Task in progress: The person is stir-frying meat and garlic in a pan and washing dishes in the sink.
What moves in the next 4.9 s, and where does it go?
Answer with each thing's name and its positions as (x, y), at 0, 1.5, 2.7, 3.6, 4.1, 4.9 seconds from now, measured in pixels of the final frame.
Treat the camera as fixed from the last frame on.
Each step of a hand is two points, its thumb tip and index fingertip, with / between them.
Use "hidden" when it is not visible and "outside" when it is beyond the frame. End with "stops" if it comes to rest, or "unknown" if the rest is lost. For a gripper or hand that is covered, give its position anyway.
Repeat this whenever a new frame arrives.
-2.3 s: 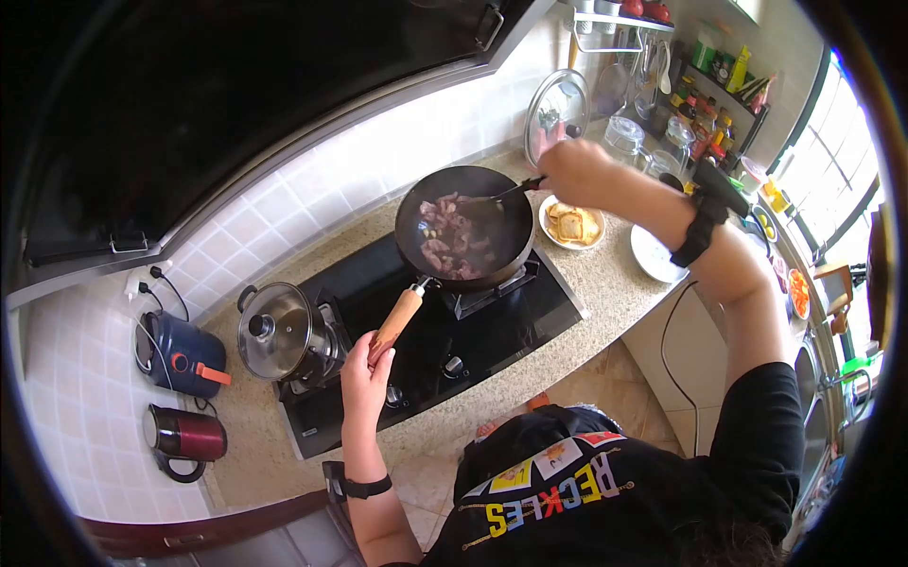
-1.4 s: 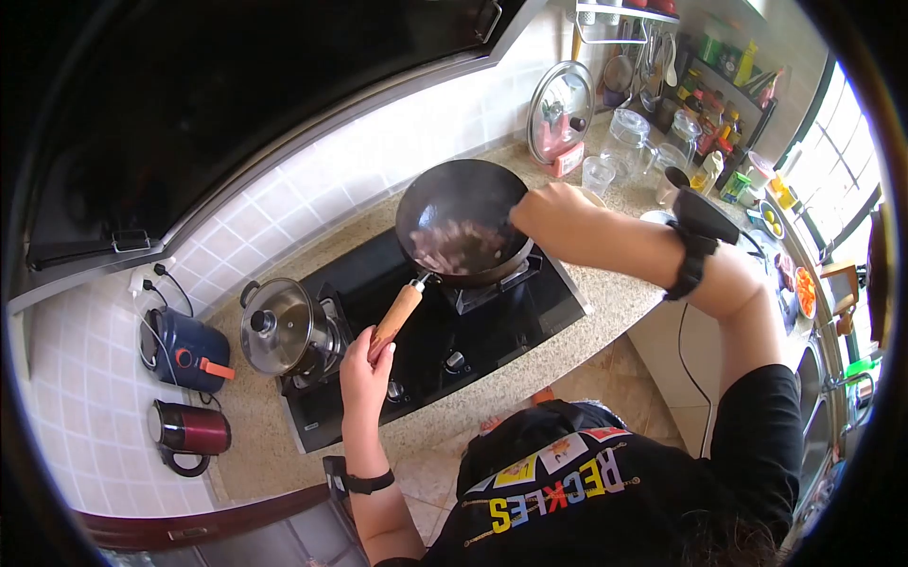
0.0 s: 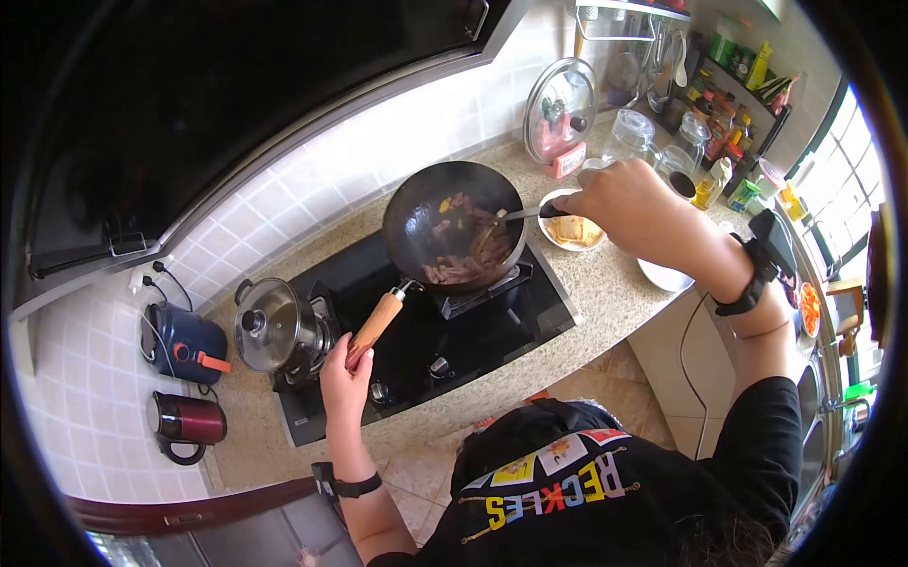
metal spatula with black handle: (516, 215) (535, 229) (494, 266) stops
meat pieces with garlic: (465, 244) (476, 236) (433, 236) stops
left hand: (369, 349)/(351, 332) (359, 351)/(346, 340) (367, 362)/(353, 333) (277, 428)/(271, 418) (251, 411)/(249, 401) (271, 420)/(272, 411)
right hand: (603, 213)/(574, 196) (613, 239)/(607, 229) (502, 387)/(498, 355) (265, 425)/(247, 395) (249, 329)/(249, 305) (260, 336)/(251, 305)

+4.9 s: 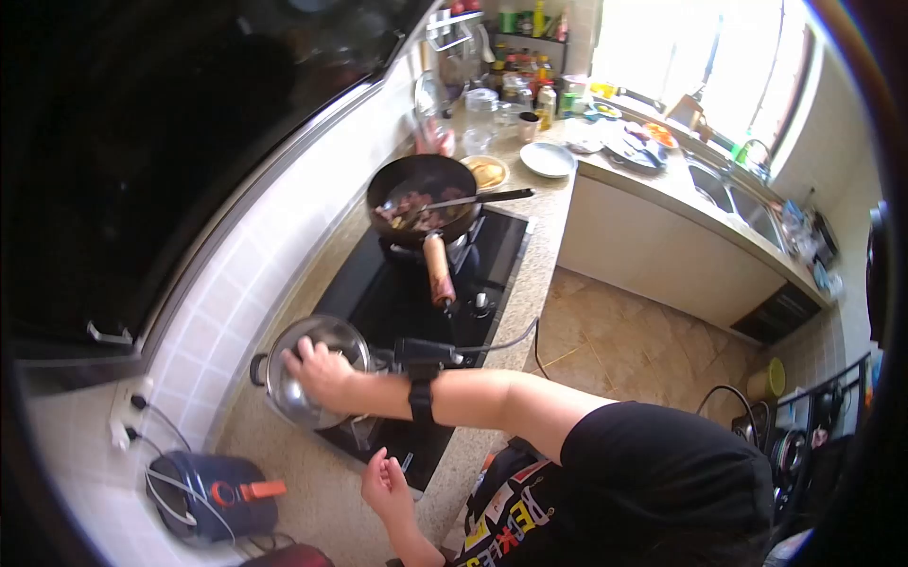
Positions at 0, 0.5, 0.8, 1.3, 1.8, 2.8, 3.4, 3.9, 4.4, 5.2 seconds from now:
glass pot lid with black knob: (315, 370) (385, 342) hidden hidden hidden hidden hidden hidden hidden hidden
shallow gray metal bowl: hidden hidden (747, 222) (747, 222) (747, 222) (735, 245) (753, 249) (756, 242) stops
steel bowl of mushrooms: (705, 199) (705, 199) (705, 199) (705, 199) (705, 199) (705, 199) (700, 203) (696, 208) (698, 203) (689, 180)
left hand: (392, 458)/(385, 449) (517, 380)/(513, 372) (637, 302)/(634, 294) (724, 238)/(723, 235) (726, 204)/(724, 202) (703, 201)/(694, 201) (697, 201)/(690, 202) (685, 210)/(684, 208) (692, 202)/(689, 200) (687, 177)/(683, 173)
right hand: (317, 382)/(292, 348) (525, 360)/(523, 346) (668, 307)/(664, 297) (737, 254)/(733, 254) (751, 222)/(750, 223) (753, 249)/(751, 251) (763, 245)/(763, 247) (714, 207)/(716, 209) (713, 205)/(710, 203) (710, 181)/(706, 181)

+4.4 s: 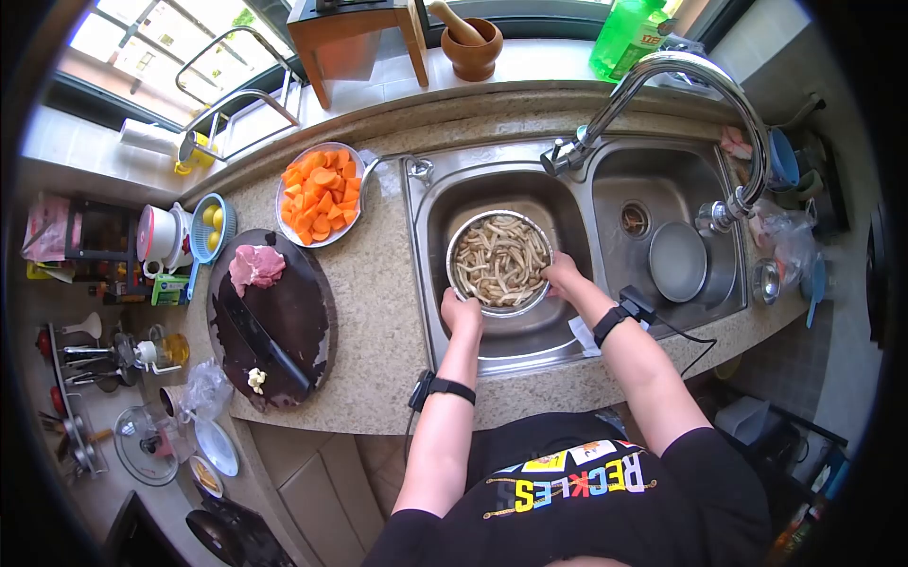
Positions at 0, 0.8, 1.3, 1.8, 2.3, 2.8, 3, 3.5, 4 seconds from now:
steel bowl of mushrooms: (499, 262) (409, 340) (380, 344) (375, 341) stops
small thin gooseneck tap: (375, 164) (375, 164) (375, 164) (441, 153) (620, 174) stops
light blue plastic water scoop: (816, 281) (816, 281) (816, 281) (816, 281) (816, 281) (816, 281) (808, 277) (830, 286) (616, 309)
left hand: (469, 296)/(465, 284) (380, 382)/(372, 364) (360, 384)/(351, 370) (361, 379)/(345, 364) (470, 360)/(460, 335) (607, 308)/(586, 286) (672, 304)/(663, 290) (683, 314)/(673, 302) (555, 372)/(551, 356)
right hand: (539, 267)/(532, 255) (465, 342)/(462, 323) (378, 280)/(362, 213) (446, 197)/(446, 169) (731, 318)/(728, 296) (810, 319)/(818, 325) (808, 306)/(811, 316) (826, 339)/(829, 340) (692, 364)/(697, 344)

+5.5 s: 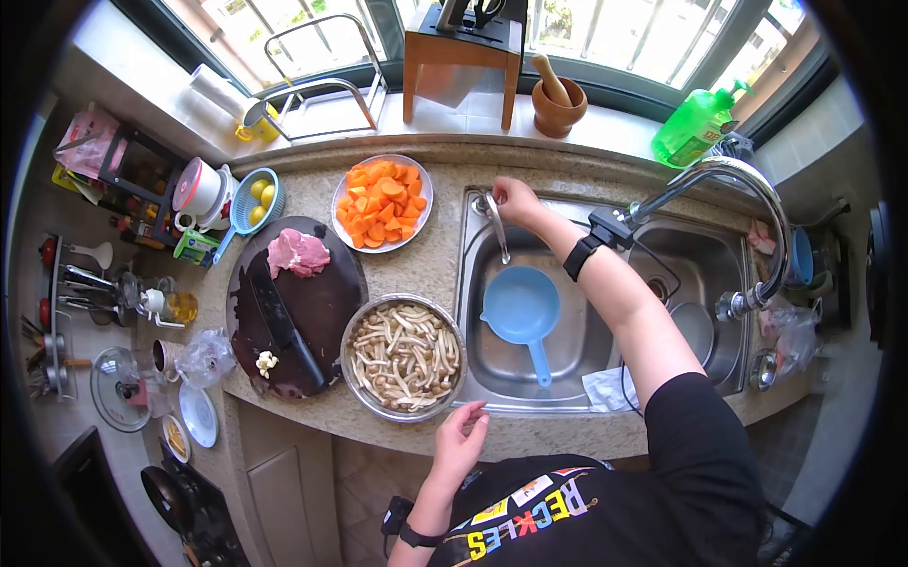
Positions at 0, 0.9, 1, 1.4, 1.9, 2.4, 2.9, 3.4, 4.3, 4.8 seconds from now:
metal spatula with black handle: hidden hidden hidden hidden (177, 533) (177, 533) (158, 515) (150, 542) (153, 528) (148, 524)
meat pieces with garlic: hidden hidden hidden hidden (170, 507) (170, 507) (170, 507) (160, 537) (169, 526) (165, 522)
left hand: (485, 414)/(483, 399) (485, 442)/(484, 428) (479, 451)/(476, 438) (397, 535)/(403, 531) outside outside outside (196, 560)/(189, 558) stops
right hand: (490, 205)/(499, 198) (546, 261)/(547, 237) (530, 331)/(530, 299) (407, 547)/(418, 537) outside (199, 556)/(178, 545) (164, 509)/(154, 506) (138, 535)/(140, 532) (153, 524)/(149, 517) (149, 521)/(147, 517)

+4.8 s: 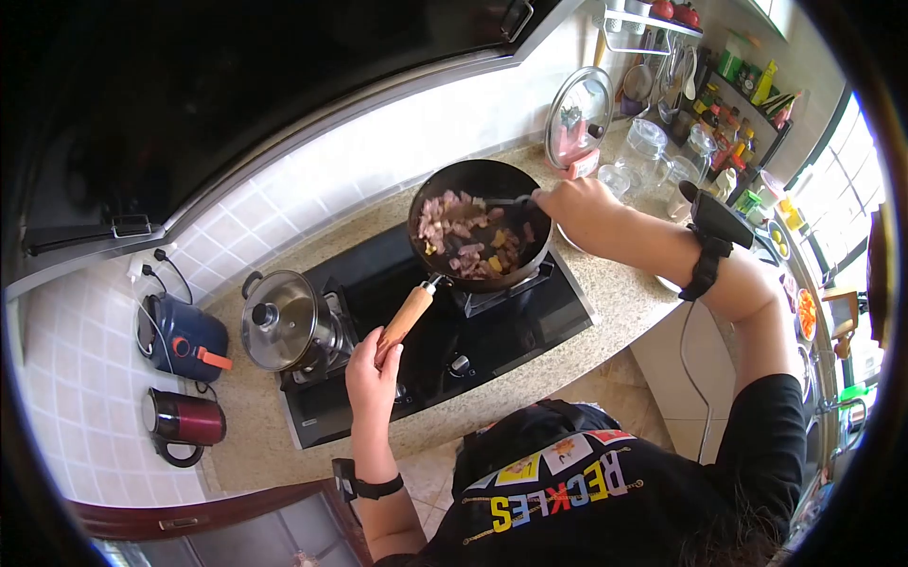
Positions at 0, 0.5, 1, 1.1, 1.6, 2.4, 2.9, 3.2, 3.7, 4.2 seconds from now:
metal spatula with black handle: (508, 201) (538, 201) (551, 207) (537, 235) (546, 187) (524, 226) (507, 218) (518, 218) (505, 188) (554, 230)
meat pieces with garlic: (467, 237) (505, 244) (457, 233) (458, 233) (465, 228) (475, 249) (459, 235) (468, 245) (467, 223) (490, 238)
right hand: (566, 216)/(550, 204) (604, 173)/(577, 172) (601, 184)/(585, 181) (594, 211)/(579, 209) (563, 181)/(581, 164) (569, 230)/(557, 220) (548, 200)/(558, 191) (579, 205)/(571, 189) (571, 207)/(555, 194) (620, 213)/(604, 209)

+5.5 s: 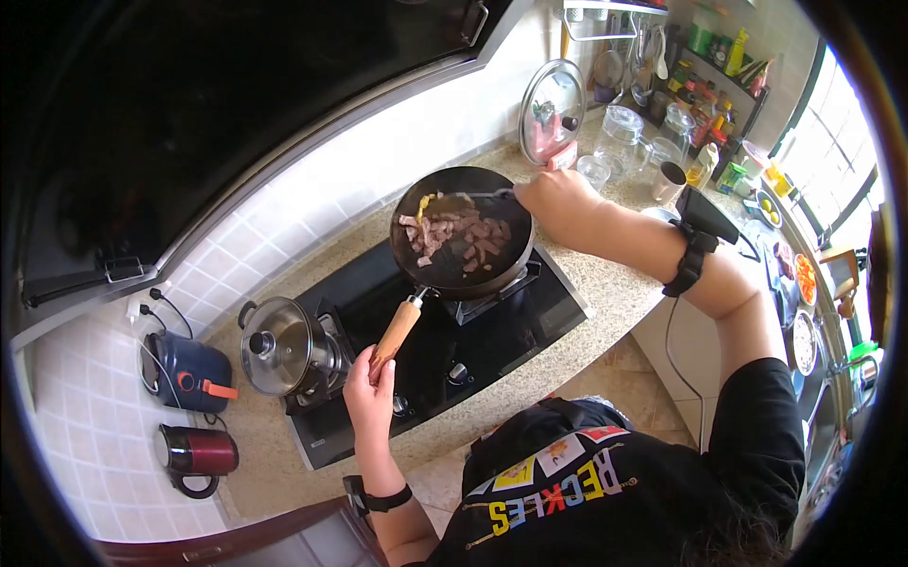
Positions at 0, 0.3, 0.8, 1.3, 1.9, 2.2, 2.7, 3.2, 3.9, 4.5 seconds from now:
metal spatula with black handle: (485, 196) (505, 228) (493, 210) (506, 258) (506, 258) (506, 258) hidden hidden hidden hidden
meat pieces with garlic: (454, 234) (468, 249) (456, 239) (460, 244) (460, 244) (460, 244) hidden hidden hidden hidden
left hand: (389, 359)/(376, 345) (388, 359)/(376, 345) (388, 361)/(373, 343) (371, 392)/(364, 380) (466, 365)/(458, 373) (459, 364)/(450, 354) (681, 410)/(680, 402) (798, 481)/(799, 480) unknown
right hand: (547, 206)/(536, 199) (569, 227)/(542, 218) (548, 230)/(529, 209) (566, 281)/(547, 254) (672, 352)/(679, 322) (699, 423)/(708, 399) (728, 527)/(735, 514) (766, 542)/(769, 537) unknown

